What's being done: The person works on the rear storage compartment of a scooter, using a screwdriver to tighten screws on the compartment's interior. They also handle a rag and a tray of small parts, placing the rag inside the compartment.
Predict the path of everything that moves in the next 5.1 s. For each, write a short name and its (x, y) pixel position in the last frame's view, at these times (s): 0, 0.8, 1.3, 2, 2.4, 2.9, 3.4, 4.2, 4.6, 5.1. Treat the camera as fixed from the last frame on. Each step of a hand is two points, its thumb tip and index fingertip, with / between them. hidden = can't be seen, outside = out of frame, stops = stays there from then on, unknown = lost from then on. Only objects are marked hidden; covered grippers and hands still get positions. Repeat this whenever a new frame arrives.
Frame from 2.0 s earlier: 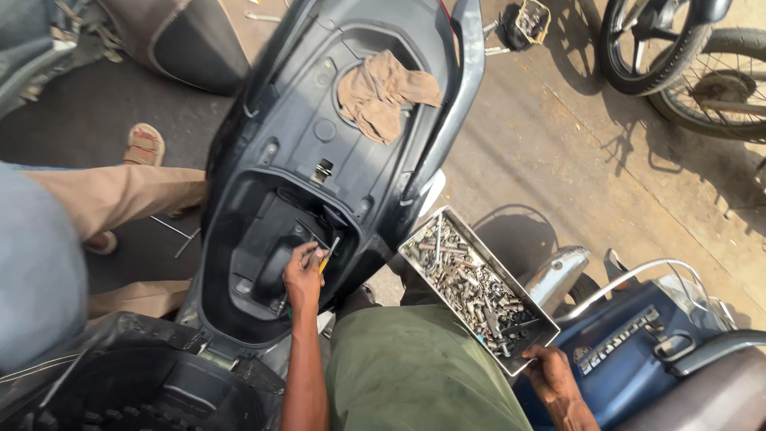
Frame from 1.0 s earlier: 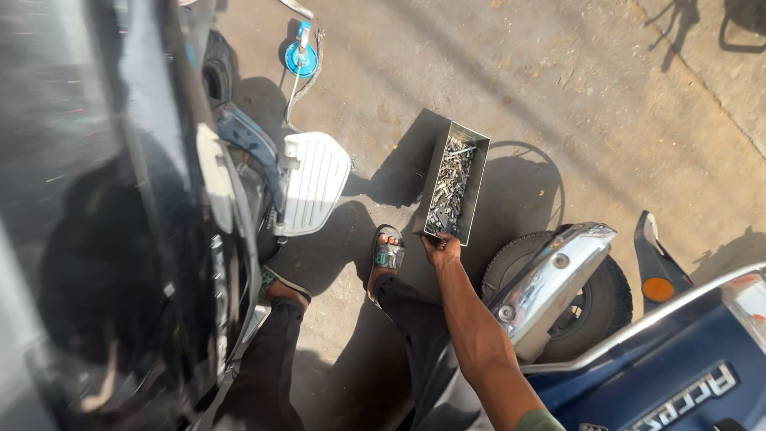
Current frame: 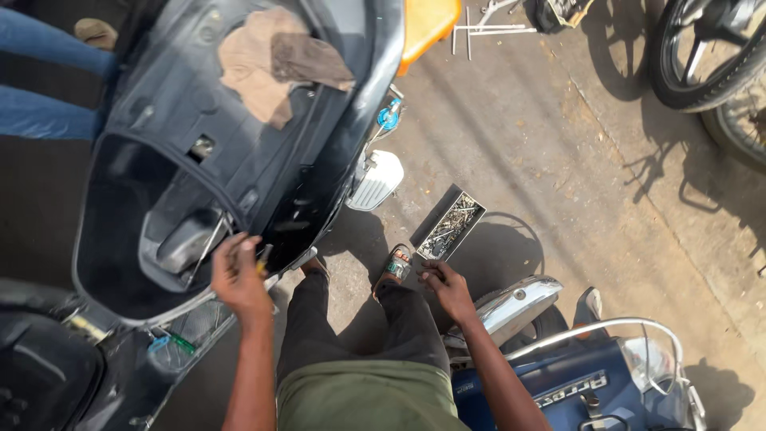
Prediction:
yellow-shaft screwdriver with green handle: (261, 266) (256, 304) (219, 254) (299, 285) (340, 218) (379, 230) (401, 231) (394, 225) (403, 217) (409, 222)
left hand: (250, 249)/(247, 242) (140, 202)/(144, 195) (196, 239)/(209, 227) (278, 260)/(280, 244) (237, 194)/(232, 185) (308, 175)/(308, 168) (302, 166)/(304, 160) (308, 178)/(311, 172) (300, 178)/(300, 168) (295, 188)/(289, 182)
right hand: (424, 275)/(422, 265) (289, 312)/(285, 284) (267, 267)/(260, 239) (294, 259)/(304, 271) (349, 247)/(348, 217) (384, 260)/(385, 232) (403, 261)/(409, 234) (400, 253)/(400, 229) (414, 243)/(410, 221) (417, 246)/(414, 226)

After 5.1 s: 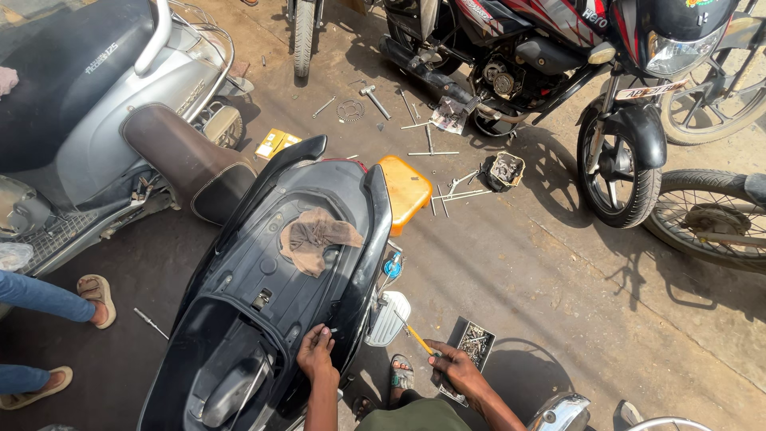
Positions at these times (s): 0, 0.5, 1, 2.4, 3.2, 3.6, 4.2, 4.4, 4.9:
yellow-shaft screwdriver with green handle: (419, 339) (403, 331) (374, 261) (365, 231) (349, 231) (341, 235) (329, 284) (331, 290) (326, 294)
left hand: (327, 323)/(322, 319) (333, 324)/(326, 320) (344, 315)/(338, 313) (349, 327)/(343, 330) (348, 330)/(341, 340) (347, 329)/(341, 337) (346, 307)/(341, 312) (346, 304)/(343, 306) (345, 300)/(340, 304)
right hand: (429, 358)/(424, 342) (417, 353)/(411, 337) (397, 270)/(387, 262) (384, 233)/(373, 230) (367, 231)/(358, 230) (366, 238)/(349, 231) (353, 268)/(339, 269) (354, 269)/(340, 270) (348, 276)/(334, 278)

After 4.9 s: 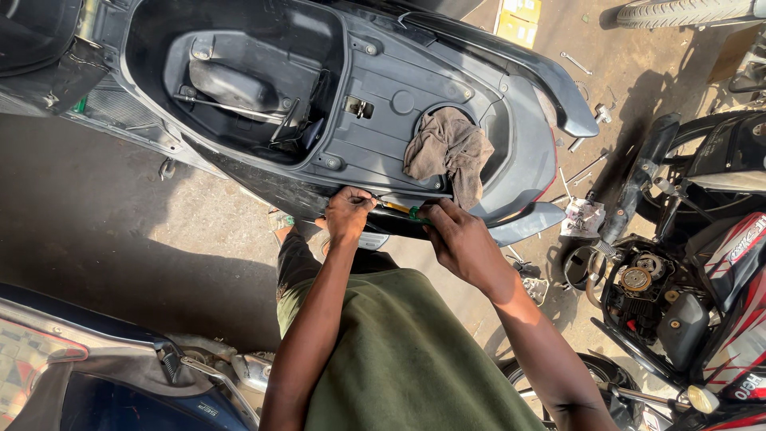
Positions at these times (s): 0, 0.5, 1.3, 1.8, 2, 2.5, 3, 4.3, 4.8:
yellow-shaft screwdriver with green handle: (397, 207) (391, 206) (388, 207) (399, 211) (401, 213) (405, 214) (408, 216) (424, 185) outside
left hand: (377, 196)/(371, 192) (376, 194)/(372, 190) (369, 187)/(365, 183) (364, 196)/(362, 193) (365, 197)/(360, 188) (359, 211)/(371, 192) (372, 185)/(361, 185) (366, 198)/(366, 186) (374, 191)/(375, 182)
right hand: (426, 229)/(420, 214) (406, 219)/(416, 203) (396, 222)/(394, 198) (407, 233)/(409, 214) (411, 232)/(414, 215) (425, 230)/(428, 209) (425, 232)/(428, 211) (435, 190)/(444, 178) (433, 168)/(449, 139)

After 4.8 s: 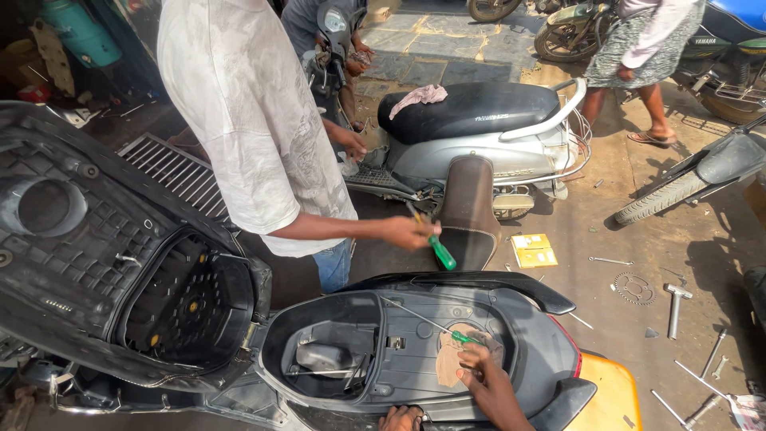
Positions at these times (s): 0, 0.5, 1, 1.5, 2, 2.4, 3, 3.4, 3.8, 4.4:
left hand: (427, 411)/(426, 403) (433, 399)/(431, 396) (435, 401)/(434, 393) (431, 405)/(430, 400) (426, 421)/(427, 411) (425, 414)/(429, 410) (425, 416)/(418, 415) (424, 412)/(415, 411) outside/(424, 413) (419, 427)/(421, 409)
right hand: (459, 372)/(464, 346) (446, 411)/(444, 391) (445, 409)/(445, 394) (450, 405)/(453, 396) (453, 417)/(456, 408) (452, 417)/(455, 408) (450, 417)/(451, 407) (452, 423)/(453, 409) (452, 427)/(454, 412) (471, 392)/(471, 374)

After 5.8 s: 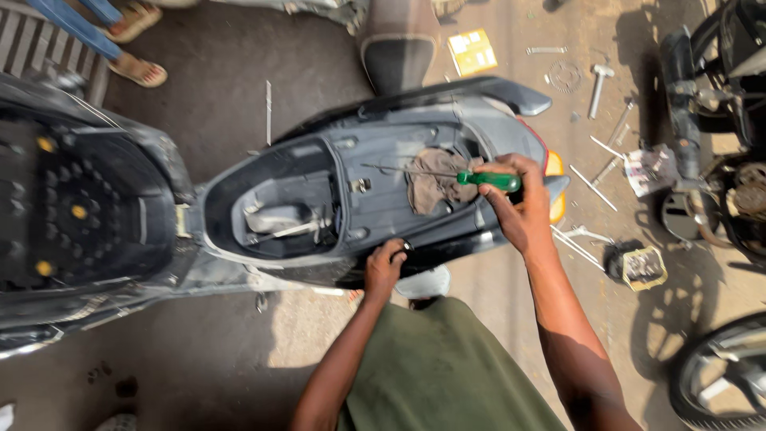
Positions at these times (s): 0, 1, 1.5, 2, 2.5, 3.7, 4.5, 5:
long steel screwdriver with green handle: (449, 176) (458, 245) (460, 245) (450, 273) (484, 262) (399, 286) (472, 230) (461, 233)
left hand: (406, 251)/(402, 238) (415, 258)/(404, 248) (414, 259)/(403, 248) (440, 279)/(438, 269) (252, 270)/(287, 276) (294, 256)/(333, 279) (404, 225)/(419, 230) (414, 284)/(399, 229)
right hand: (481, 186)/(500, 163) (483, 255)/(494, 234) (485, 256)/(496, 232) (487, 268)/(500, 245) (514, 279)/(538, 265) (463, 302)/(452, 291) (538, 244)/(554, 225) (491, 239)/(506, 213)

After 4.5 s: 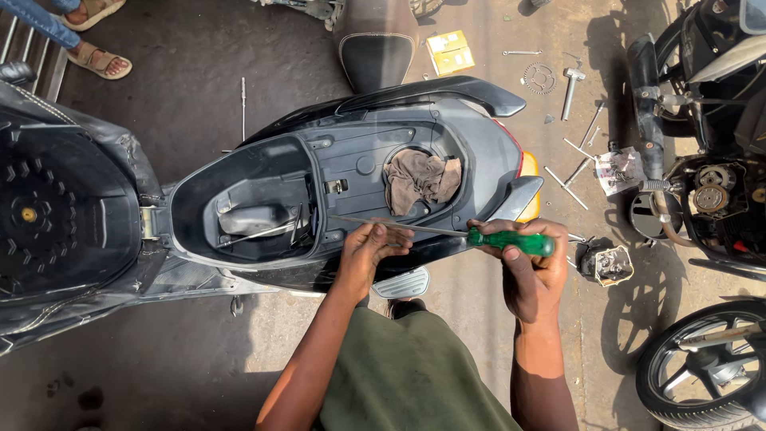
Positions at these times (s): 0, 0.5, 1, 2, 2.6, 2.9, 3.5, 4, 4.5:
long steel screwdriver with green handle: (449, 232) (440, 236) (410, 237) (397, 240) (396, 249) (396, 241) (387, 251) (388, 245) (392, 234)
left hand: (382, 227)/(396, 232) (393, 285)/(377, 230) (396, 287)/(384, 237) (394, 268)/(392, 255) (392, 267)/(390, 255) (391, 268)/(388, 256) (383, 262)/(379, 252) (377, 251)/(389, 244) (382, 250)/(389, 247)
right hand: (512, 246)/(528, 227) (467, 241)/(482, 216) (432, 248)/(438, 224) (419, 248)/(420, 224) (421, 264)/(400, 253) (400, 249)/(406, 229) (376, 258)/(389, 236) (382, 255)/(395, 233) (403, 246)/(390, 215)

